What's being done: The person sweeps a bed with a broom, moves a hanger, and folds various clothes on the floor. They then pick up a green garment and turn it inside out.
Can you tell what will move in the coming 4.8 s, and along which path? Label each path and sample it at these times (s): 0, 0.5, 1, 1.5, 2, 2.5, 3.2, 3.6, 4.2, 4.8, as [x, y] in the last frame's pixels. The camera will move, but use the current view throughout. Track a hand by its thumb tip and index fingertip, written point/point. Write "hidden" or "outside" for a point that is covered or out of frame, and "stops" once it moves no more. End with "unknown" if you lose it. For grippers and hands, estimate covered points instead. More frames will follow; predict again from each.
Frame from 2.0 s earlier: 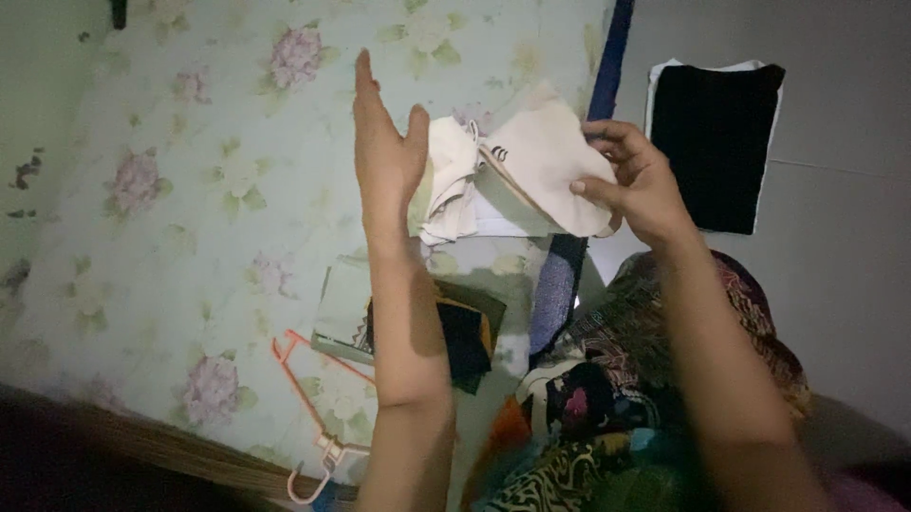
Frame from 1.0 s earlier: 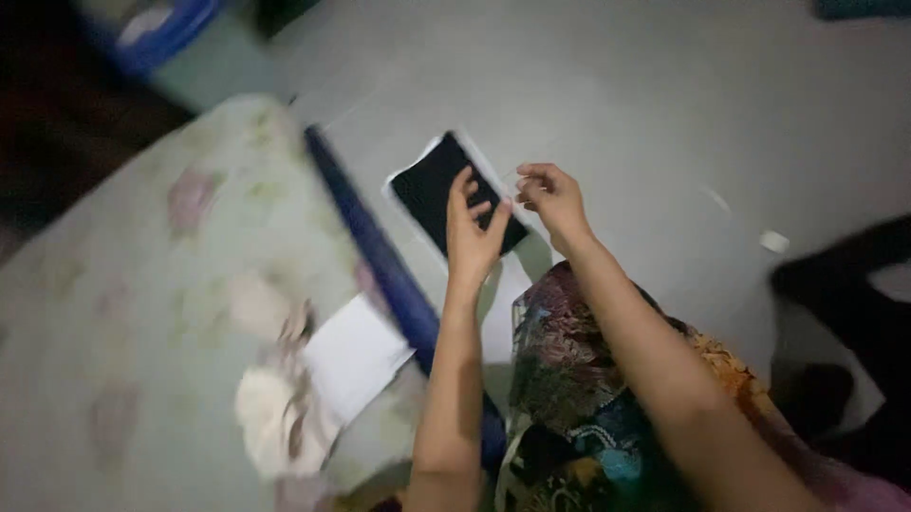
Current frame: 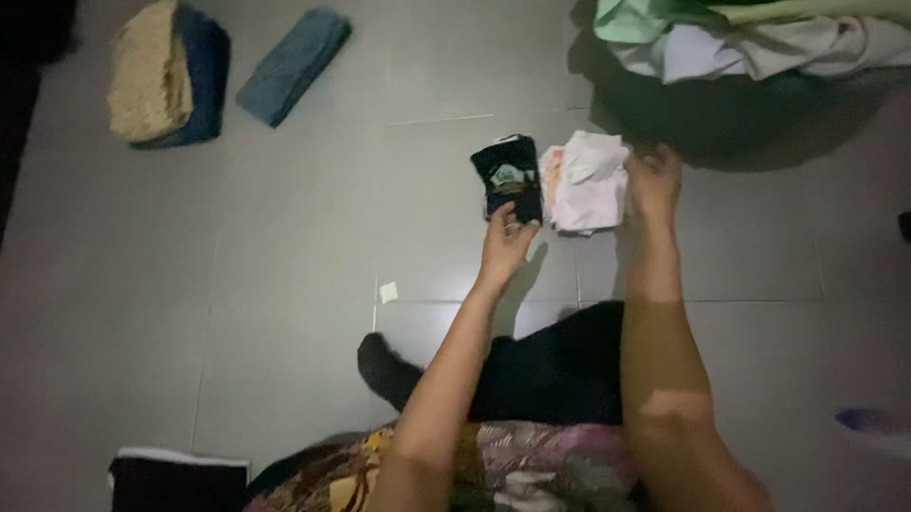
stack of black socks with a printed emblem: [508, 178] [506, 181] [501, 184] [438, 254] [256, 423] outside outside outside outside outside
stack of folded white socks: [585, 182] [580, 184] [569, 169] [503, 225] [286, 369] outside outside outside outside outside
left hand: [535, 223]/[513, 203] [506, 193]/[473, 188] [506, 189]/[499, 193] [442, 255]/[434, 251] [218, 451]/[244, 413] outside outside outside outside outside
right hand: [627, 160]/[654, 145] [579, 197]/[595, 190] [564, 187]/[568, 171] [506, 217]/[498, 202] [301, 357]/[292, 336] outside outside outside outside outside

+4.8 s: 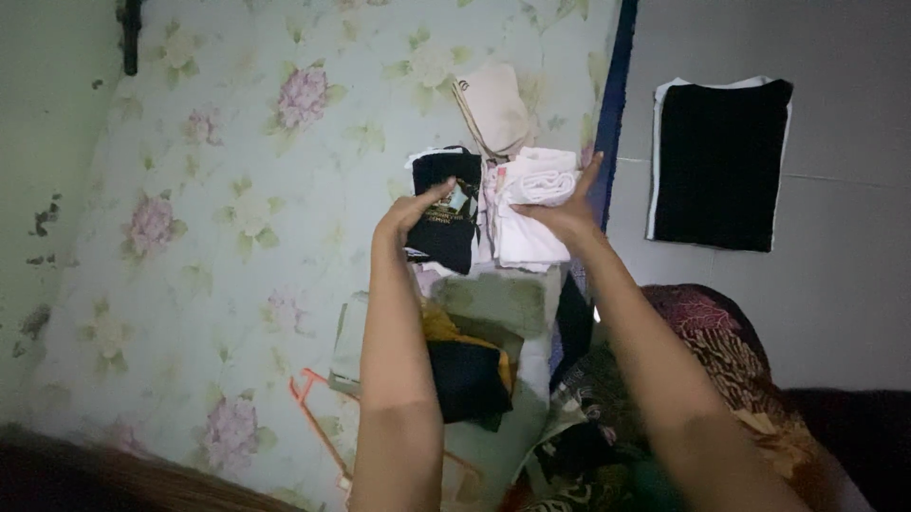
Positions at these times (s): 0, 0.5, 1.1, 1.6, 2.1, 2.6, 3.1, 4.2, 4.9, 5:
stack of black socks with a printed emblem: [443, 208] [448, 192] [438, 203] [442, 200] [397, 202] [397, 202] hidden hidden hidden hidden
stack of folded white socks: [531, 206] [524, 190] [522, 207] [518, 202] [508, 230] [508, 230] hidden hidden hidden hidden
left hand: [451, 188]/[431, 202] [449, 176]/[424, 200] [441, 171]/[387, 137] [438, 175]/[387, 114] [513, 127]/[443, 48] outside unknown
right hand: [515, 209]/[607, 155] [501, 197]/[569, 140] [483, 220]/[484, 190] [471, 223]/[481, 156] [501, 203]/[515, 133] outside outside unknown

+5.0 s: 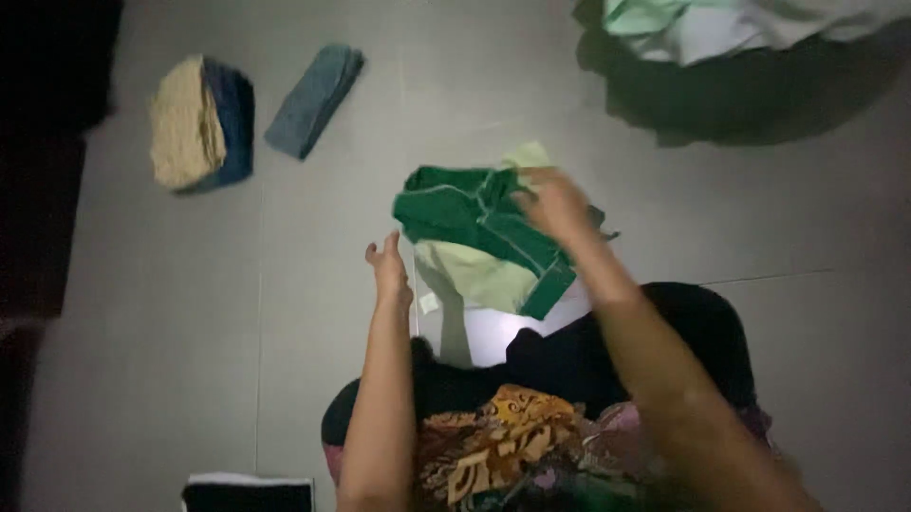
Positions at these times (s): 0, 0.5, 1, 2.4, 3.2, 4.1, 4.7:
dark green and pale green garment: [491, 232] [475, 216] [485, 239] [466, 238] [502, 258] [485, 251] [522, 270]
left hand: [397, 227]/[376, 241] [507, 250]/[490, 224] [504, 233]/[509, 226] [501, 255]/[492, 242] [479, 238]/[463, 246] [524, 249]/[517, 222] [480, 221]/[472, 212]
right hand: [519, 195]/[524, 174] [549, 227]/[586, 196] [533, 216]/[542, 186] [502, 282]/[500, 235] [568, 195]/[572, 189] [523, 279]/[512, 251] [532, 266]/[528, 248]

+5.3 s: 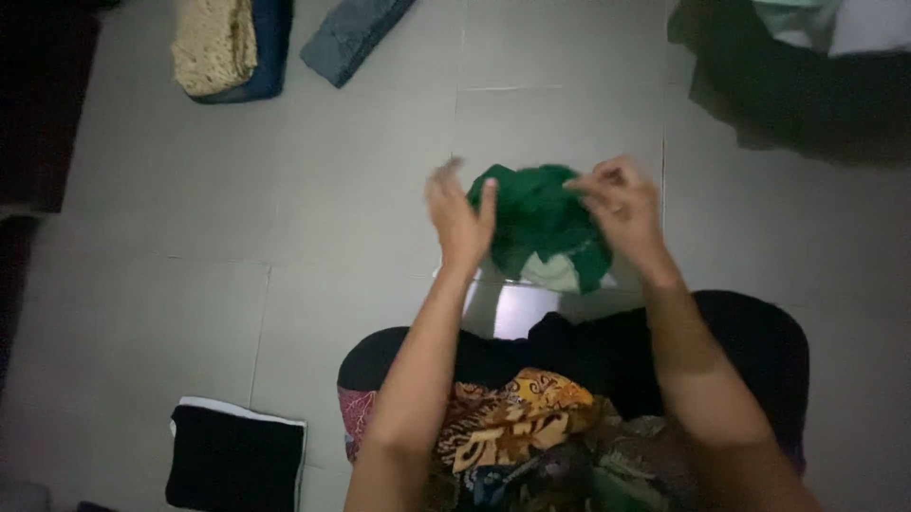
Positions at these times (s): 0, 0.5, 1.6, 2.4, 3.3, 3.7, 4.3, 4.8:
dark green and pale green garment: [544, 225] [527, 252] [484, 224] [509, 221] [516, 217] [522, 221] [542, 217] [515, 218]
left hand: [484, 176]/[446, 164] [521, 232]/[505, 240] [447, 166]/[457, 185] [447, 162]/[447, 175] [517, 197]/[507, 181] [472, 191]/[470, 184] [518, 213]/[517, 206] [488, 183]/[483, 178]
right hand: [581, 197]/[572, 186] [561, 211]/[541, 199] [500, 200]/[509, 198] [587, 125]/[583, 121] [553, 157]/[553, 166] [580, 144]/[569, 158] [580, 148]/[577, 155] [552, 163]/[566, 148]

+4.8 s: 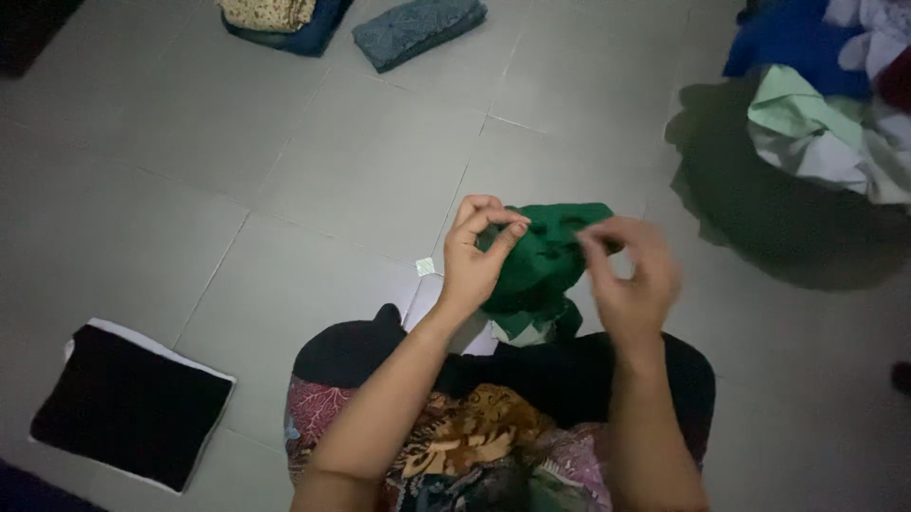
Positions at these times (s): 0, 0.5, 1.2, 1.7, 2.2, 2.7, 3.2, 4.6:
dark green and pale green garment: [544, 267] [542, 258] [550, 265] [546, 265] [529, 284] [534, 258] [556, 254] [532, 262]
left hand: [525, 227]/[522, 221] [508, 210]/[498, 198] [548, 241]/[540, 228] [524, 238]/[522, 228] [516, 243]/[511, 240] [529, 247]/[520, 224] [528, 257]/[518, 248] [523, 236]/[519, 243]
right hand: [597, 230]/[615, 221] [605, 209]/[607, 200] [606, 225]/[608, 217] [598, 234]/[588, 216] [545, 275]/[546, 255] [553, 220]/[556, 209] [592, 214]/[602, 207] [534, 256]/[548, 237]

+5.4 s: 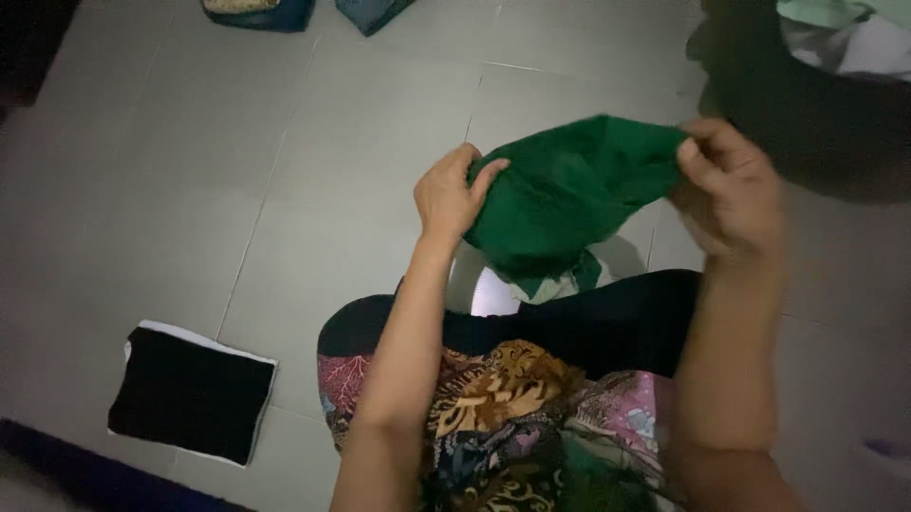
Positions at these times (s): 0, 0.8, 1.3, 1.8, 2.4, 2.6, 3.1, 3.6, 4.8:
dark green and pale green garment: [562, 199] [546, 220] [560, 216] [529, 218] [548, 218] [536, 231] [536, 214] [543, 220] [549, 190]
left hand: [508, 160]/[474, 162] [521, 180]/[533, 164] [518, 169]/[526, 150] [503, 163]/[501, 131] [504, 174]/[488, 149] [556, 216]/[536, 177] [512, 173]/[516, 152] [482, 178]/[479, 176] [440, 149]/[468, 149]
right hand: [677, 152]/[671, 144] [606, 182]/[598, 178] [621, 164]/[618, 153] [551, 215]/[574, 196] [626, 183]/[619, 153] [570, 221]/[548, 180] [541, 215]/[584, 136] [589, 200]/[624, 147] [621, 163]/[647, 167]

